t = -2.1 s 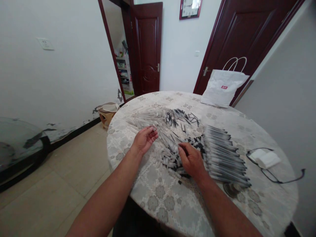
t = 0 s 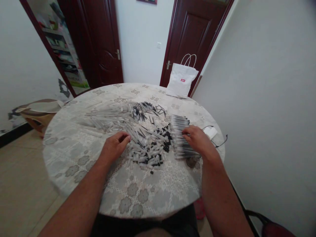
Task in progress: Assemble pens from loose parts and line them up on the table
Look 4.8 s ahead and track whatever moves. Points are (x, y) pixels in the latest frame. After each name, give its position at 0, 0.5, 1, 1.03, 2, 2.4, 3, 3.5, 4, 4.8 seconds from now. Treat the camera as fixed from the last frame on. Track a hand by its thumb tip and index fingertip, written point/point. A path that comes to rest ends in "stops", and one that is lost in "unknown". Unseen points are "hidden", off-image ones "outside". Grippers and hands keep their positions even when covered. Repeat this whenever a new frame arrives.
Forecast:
translucent pen barrel: hidden hidden hidden hidden (132, 142) (124, 140) (122, 137) (126, 135) (133, 141) (118, 137)
left hand: (130, 138)/(130, 139) (128, 140)/(128, 140) (129, 144)/(132, 141) (129, 144)/(132, 141) (134, 144)/(136, 142) (132, 138)/(134, 138) (130, 136)/(131, 135) (129, 136)/(129, 133) (130, 138)/(131, 138) (123, 131)/(122, 134)
right hand: (183, 136)/(181, 135) (190, 139)/(186, 138) (150, 150)/(152, 150) (148, 151)/(152, 151) (160, 135)/(157, 135) (174, 127)/(172, 129) (174, 126)/(172, 129) (158, 134)/(156, 134) (144, 150)/(145, 149) (151, 146)/(154, 147)

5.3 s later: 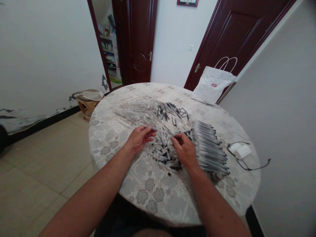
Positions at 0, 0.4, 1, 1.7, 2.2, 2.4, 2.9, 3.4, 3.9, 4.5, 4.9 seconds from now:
translucent pen barrel: (156, 131) (158, 133) (158, 134) (159, 133) (159, 134) (159, 135) (159, 135) (159, 135) (160, 136) (163, 134) (166, 133)
left hand: (152, 128)/(151, 129) (154, 129)/(153, 129) (155, 130)/(154, 130) (156, 131)/(155, 131) (156, 131)/(155, 131) (157, 132)/(156, 132) (157, 132)/(156, 132) (156, 131)/(156, 131) (157, 131)/(156, 133) (153, 133)/(153, 133) (145, 144)/(149, 141)
right hand: (172, 139)/(173, 139) (172, 138)/(173, 137) (172, 139)/(171, 137) (172, 140)/(172, 138) (171, 141)/(172, 138) (173, 139)/(171, 145) (172, 140)/(171, 141) (172, 140)/(171, 141) (173, 140)/(172, 149) (175, 139)/(173, 141) (177, 139)/(175, 138)

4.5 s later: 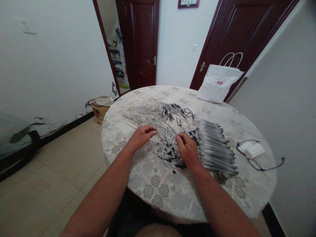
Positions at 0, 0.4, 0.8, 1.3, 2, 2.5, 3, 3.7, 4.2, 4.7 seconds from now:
translucent pen barrel: (167, 134) (170, 132) (170, 132) (169, 134) (163, 135) (164, 135) (163, 134) (216, 147) (215, 154) hidden
left hand: (157, 133)/(157, 133) (151, 144)/(154, 141) (153, 126)/(153, 125) (151, 125)/(150, 124) (153, 126)/(152, 125) (155, 126)/(154, 127) (155, 125)/(154, 125) (160, 139)/(162, 137) (158, 144)/(161, 141) (156, 141)/(160, 138)
right hand: (178, 137)/(177, 140) (180, 137)/(179, 137) (181, 137)/(179, 139) (178, 139)/(177, 140) (171, 143)/(168, 140) (172, 141)/(171, 142) (171, 140)/(170, 143) (215, 148)/(213, 147) (222, 157)/(218, 157) (208, 154)/(207, 154)

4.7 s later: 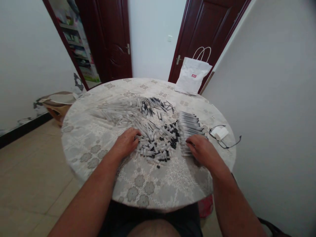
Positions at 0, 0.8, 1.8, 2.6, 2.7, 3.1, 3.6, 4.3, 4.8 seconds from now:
translucent pen barrel: hidden hidden (135, 129) (123, 122) (125, 122) (127, 124) (127, 126) (142, 138) (127, 130)
left hand: (136, 140)/(140, 136) (138, 138)/(141, 133) (138, 129)/(141, 126) (129, 123)/(125, 120) (129, 123)/(126, 121) (131, 124)/(131, 123) (134, 127)/(134, 124) (146, 143)/(148, 140) (130, 125)/(132, 125)
right hand: (188, 144)/(187, 144) (160, 139)/(162, 141) (160, 138)/(160, 140) (165, 134)/(164, 135) (165, 133)/(164, 135) (166, 131)/(165, 132) (167, 129)/(164, 131) (152, 146)/(156, 150) (168, 128)/(167, 133)

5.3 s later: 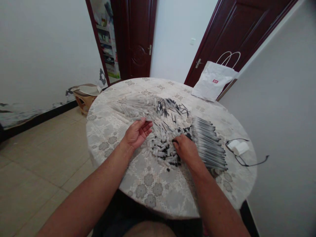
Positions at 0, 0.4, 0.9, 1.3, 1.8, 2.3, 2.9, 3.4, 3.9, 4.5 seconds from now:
translucent pen barrel: (144, 124) (147, 124) (154, 128) (157, 130) stops
small black pen tip: hidden (172, 141) (171, 133) (168, 134) (168, 135) (170, 135) hidden hidden hidden hidden
left hand: (145, 120)/(146, 121) (152, 125)/(152, 122) (158, 130)/(158, 127) (161, 133)/(161, 130) (162, 134)/(162, 131) (163, 136)/(163, 133) stops
right hand: (175, 143)/(174, 143) (174, 142)/(175, 142) (173, 137)/(170, 135) (169, 137)/(169, 136) (169, 137)/(169, 136) (170, 139)/(170, 136) (169, 140)/(169, 137) (170, 140)/(169, 137) (170, 139)/(169, 140) (170, 140)/(169, 141)

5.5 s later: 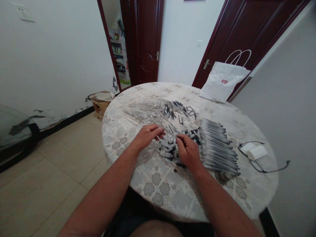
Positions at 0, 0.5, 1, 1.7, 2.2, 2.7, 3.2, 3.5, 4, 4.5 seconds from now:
translucent pen barrel: (168, 132) (174, 129) (176, 128) (179, 126) (178, 127) (176, 128) (172, 131) (172, 130) (170, 132) (167, 134)
pile of pen caps and black tips: (170, 151) (170, 151) (175, 152) (178, 142) (177, 138) (172, 139) stops
left hand: (163, 130)/(164, 133) (156, 148)/(158, 139) (170, 167)/(168, 142) (178, 149)/(174, 136) (170, 139)/(170, 133) (163, 130)/(163, 131) (156, 126)/(158, 124) (157, 125)/(156, 124) (159, 125)/(160, 123) (158, 125)/(159, 123)
right hand: (178, 140)/(176, 138) (183, 138)/(182, 135) (184, 138)/(182, 135) (187, 136)/(185, 133) (186, 136)/(184, 134) (184, 137)/(183, 134) (182, 138)/(180, 136) (182, 138)/(180, 136) (179, 140)/(178, 137) (176, 142)/(173, 140)

